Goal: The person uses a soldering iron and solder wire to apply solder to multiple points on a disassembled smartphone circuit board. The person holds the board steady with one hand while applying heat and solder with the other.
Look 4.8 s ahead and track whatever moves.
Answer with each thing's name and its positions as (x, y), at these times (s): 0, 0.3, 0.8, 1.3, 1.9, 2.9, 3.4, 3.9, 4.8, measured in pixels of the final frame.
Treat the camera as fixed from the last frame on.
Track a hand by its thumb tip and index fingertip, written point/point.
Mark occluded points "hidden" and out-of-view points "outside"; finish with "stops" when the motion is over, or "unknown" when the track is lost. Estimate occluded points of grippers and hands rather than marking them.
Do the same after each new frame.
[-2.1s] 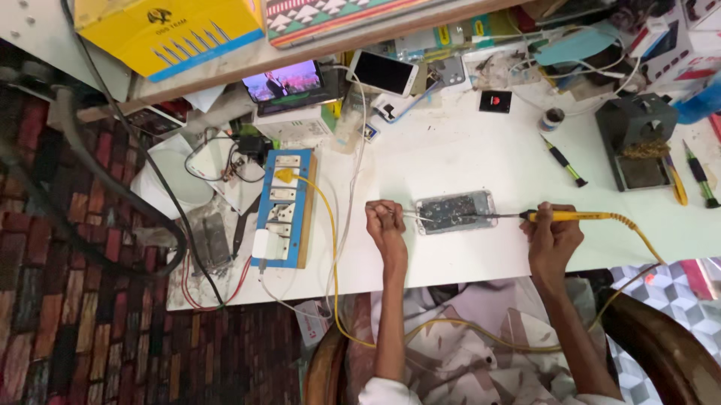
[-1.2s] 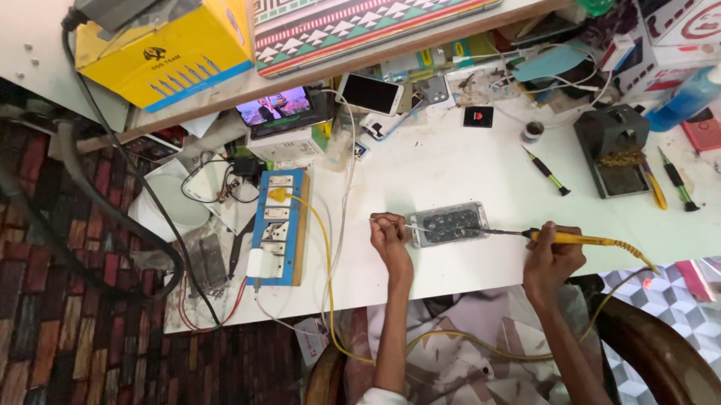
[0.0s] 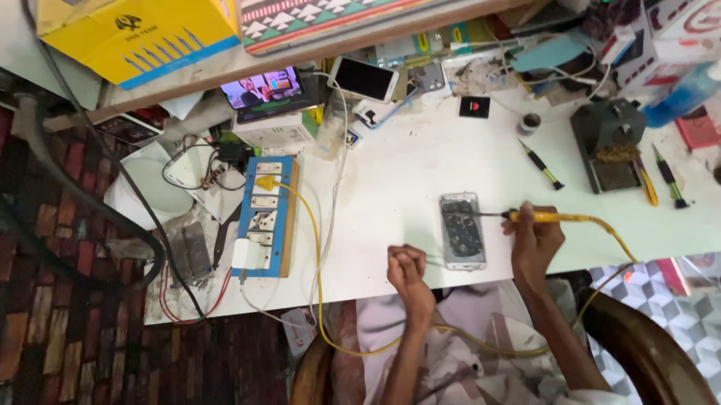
yellow soldering iron: (527, 216) (562, 248) (543, 241) (537, 235) (536, 227) (544, 226) (530, 231) (528, 227) (534, 235)
disassembled smartphone: (462, 231) (464, 230) (464, 230) (459, 233) (445, 226) stops
metal tweezers: (426, 260) (411, 229) (440, 204) hidden hidden (411, 221) (425, 198) (417, 207) (421, 204)
left hand: (400, 250)/(413, 260) (383, 221)/(399, 230) (421, 192)/(433, 199) (472, 196)/(465, 177) (443, 201)/(429, 188) (371, 210)/(369, 197) (397, 190)/(404, 181) (381, 199)/(390, 190) (390, 193)/(401, 185)
right hand: (526, 206)/(522, 213) (572, 231)/(563, 241) (549, 229)/(540, 241) (539, 221)/(531, 233) (537, 215)/(528, 225) (551, 215)/(544, 223) (534, 218)/(527, 227) (529, 215)/(524, 224) (538, 223)/(532, 234)

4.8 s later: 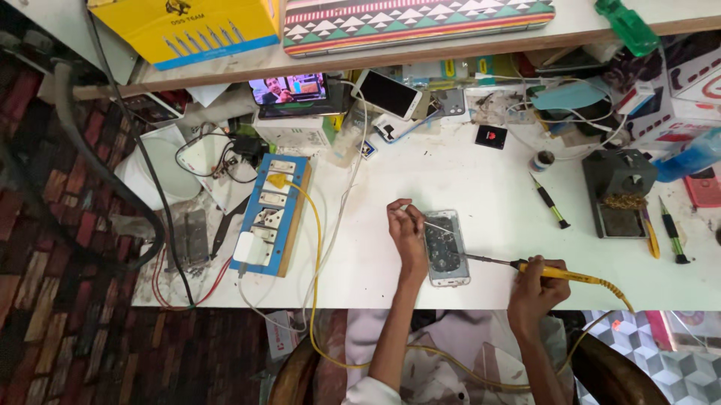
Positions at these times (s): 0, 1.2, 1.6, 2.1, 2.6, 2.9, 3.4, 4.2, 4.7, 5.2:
yellow soldering iron: (534, 269) (538, 254) (528, 254) (525, 254) (523, 255) (522, 254) (530, 256) (527, 257) (524, 259) (524, 263)
metal tweezers: (426, 223) (422, 231) (420, 231) (422, 230) (422, 230) (418, 229) (417, 226) (417, 236) stops
left hand: (397, 208)/(408, 202) (408, 222)/(417, 220) (405, 220)/(414, 223) (405, 216)/(413, 220) (410, 212)/(415, 211) (404, 213)/(410, 214) (401, 216)/(403, 206) (402, 224)/(402, 223) stops
right hand: (539, 257)/(532, 268) (549, 242)/(542, 250) (532, 239)/(525, 247) (529, 240)/(523, 249) (528, 243)/(524, 249) (527, 241)/(523, 248) (536, 243)/(529, 259) (532, 244)/(526, 254) (528, 245)/(525, 254) (530, 250)/(526, 260)

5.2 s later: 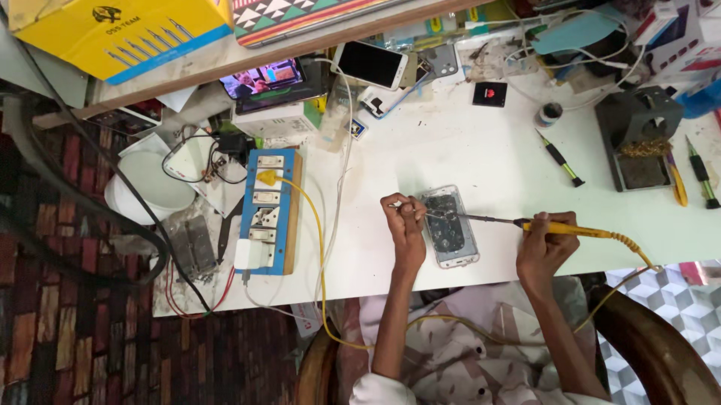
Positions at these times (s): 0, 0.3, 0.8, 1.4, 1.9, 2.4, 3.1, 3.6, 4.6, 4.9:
right hand: (542, 212)/(540, 222) (544, 211)/(542, 223) (546, 207)/(543, 217) (544, 204)/(540, 217) (552, 204)/(545, 214) (544, 202)/(539, 211) (541, 204)/(538, 212) (546, 203)/(543, 211) (539, 214)/(541, 219) (523, 220)/(527, 223)

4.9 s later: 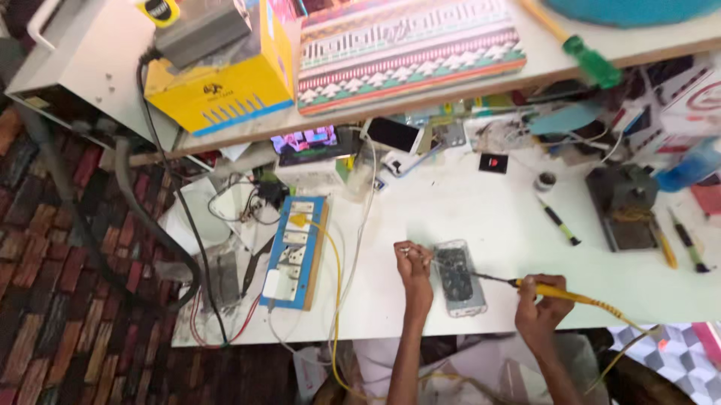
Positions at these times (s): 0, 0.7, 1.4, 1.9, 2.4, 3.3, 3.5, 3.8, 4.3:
yellow soldering iron: (532, 287) (541, 282) (535, 309) (543, 320) (559, 277) (548, 277) stops
right hand: (528, 275)/(533, 279) (542, 269)/(543, 271) (525, 300)/(531, 297) (539, 311)/(538, 302) (566, 262)/(560, 270) (548, 262)/(552, 279) (548, 261)/(549, 275) (547, 260)/(544, 272) (547, 260)/(542, 273)

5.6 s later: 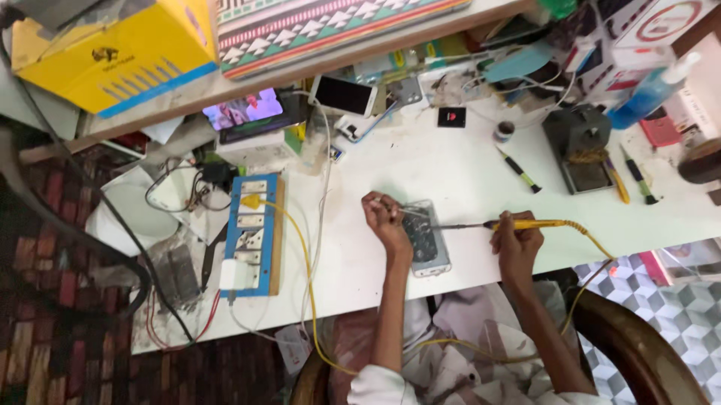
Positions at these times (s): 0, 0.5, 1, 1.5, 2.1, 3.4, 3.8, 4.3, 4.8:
metal tweezers: (402, 210) (390, 227) (398, 225) (393, 223) (397, 224) (399, 227) stops
left hand: (371, 195)/(378, 193) (365, 217)/(374, 215) (369, 212)/(379, 212) (363, 215)/(376, 214) (373, 214)/(383, 217) (375, 219)/(386, 220) stops

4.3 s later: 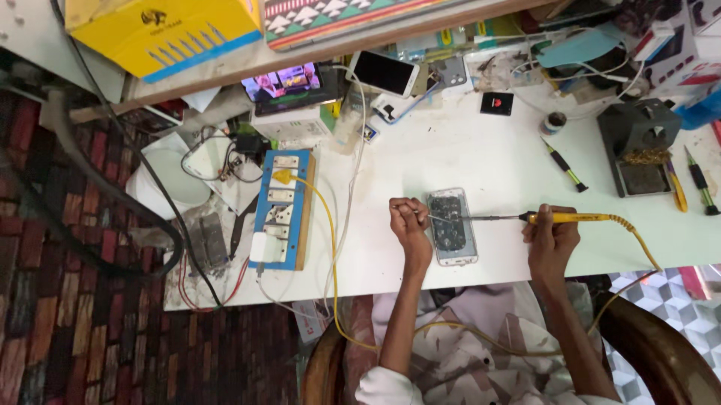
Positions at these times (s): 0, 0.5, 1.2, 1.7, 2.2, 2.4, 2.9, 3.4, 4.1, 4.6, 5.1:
left hand: (401, 202)/(412, 207) (405, 203)/(415, 210) (421, 204)/(425, 212) (418, 200)/(424, 207) (416, 202)/(420, 209) (415, 202)/(420, 206) (418, 203)/(420, 206) (410, 205)/(415, 207) (402, 206)/(413, 211) (403, 203)/(414, 209) (407, 211)/(420, 213)

